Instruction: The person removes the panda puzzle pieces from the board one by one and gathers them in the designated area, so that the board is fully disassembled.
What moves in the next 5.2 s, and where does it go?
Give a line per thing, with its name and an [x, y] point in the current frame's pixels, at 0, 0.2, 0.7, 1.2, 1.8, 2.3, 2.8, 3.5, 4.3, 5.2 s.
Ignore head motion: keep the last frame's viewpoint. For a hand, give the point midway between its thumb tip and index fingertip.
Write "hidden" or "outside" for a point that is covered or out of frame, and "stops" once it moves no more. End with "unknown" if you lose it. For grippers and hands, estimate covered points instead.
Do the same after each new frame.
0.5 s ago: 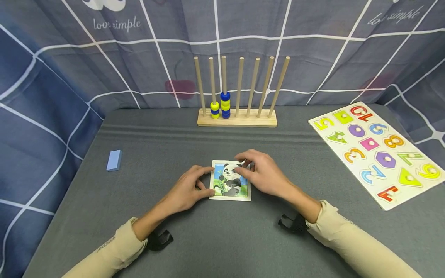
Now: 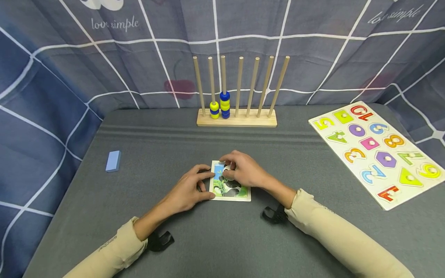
blue sky corner puzzle piece: [219, 170] [219, 170] [219, 170] [219, 170] [219, 170] [219, 169] [219, 168] [218, 168] [225, 165] [263, 161]
right hand: [219, 169] [218, 170] [218, 171] [217, 172] [217, 172] [217, 171] [217, 169] [216, 170] [223, 165] [263, 161]

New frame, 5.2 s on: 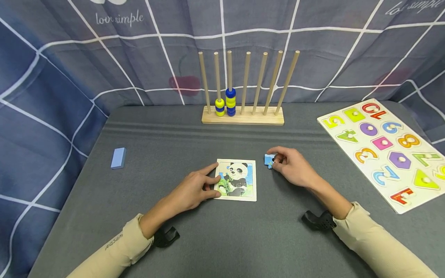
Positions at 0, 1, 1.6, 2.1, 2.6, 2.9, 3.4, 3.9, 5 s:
right hand: [270, 160] [272, 158] [271, 159] [242, 162] [227, 171] [227, 172] [227, 172] [232, 169] [233, 166]

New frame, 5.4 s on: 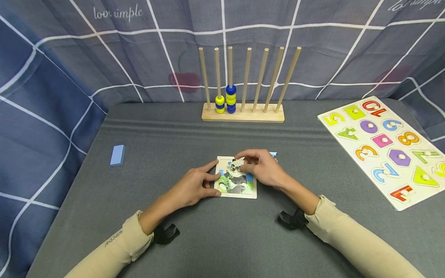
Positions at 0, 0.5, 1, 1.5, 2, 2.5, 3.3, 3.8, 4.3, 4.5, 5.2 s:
panda face puzzle piece: [238, 164] [260, 164] [285, 160] stops
right hand: [236, 165] [259, 164] [286, 159] [287, 156] [287, 156] [287, 157] [285, 156] [274, 159] [246, 170] [241, 172] [241, 173]

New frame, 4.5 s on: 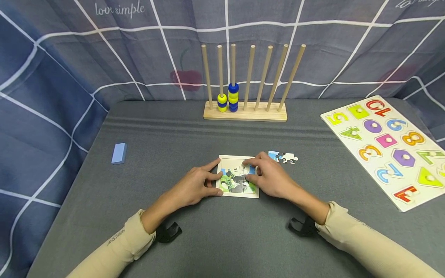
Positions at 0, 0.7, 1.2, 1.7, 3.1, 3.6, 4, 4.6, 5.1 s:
panda ear and sky corner puzzle piece: [250, 167] [251, 167] [250, 167] [250, 166] [271, 158] [298, 159] [305, 160] stops
right hand: [244, 172] [243, 173] [242, 174] [245, 170] [271, 155] [300, 157] [307, 159] stops

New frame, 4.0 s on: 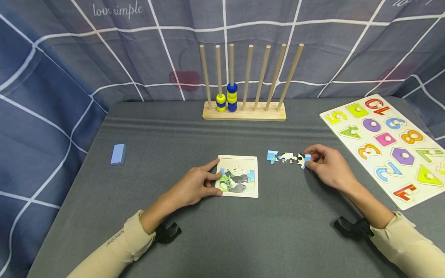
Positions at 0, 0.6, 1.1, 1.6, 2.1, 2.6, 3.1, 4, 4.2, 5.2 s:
right hand: [306, 158] [304, 157] [304, 157] [290, 158] [260, 171] [229, 176] stops

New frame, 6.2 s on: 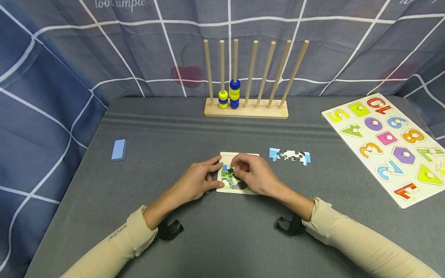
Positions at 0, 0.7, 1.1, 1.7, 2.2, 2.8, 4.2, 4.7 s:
bamboo and sky edge puzzle piece: [228, 171] [255, 170] [272, 169] [273, 169] [274, 170] [274, 170] [280, 168] [280, 168]
right hand: [231, 171] [261, 170] [277, 170] [280, 169] [280, 169] [277, 169] [237, 173] [236, 173]

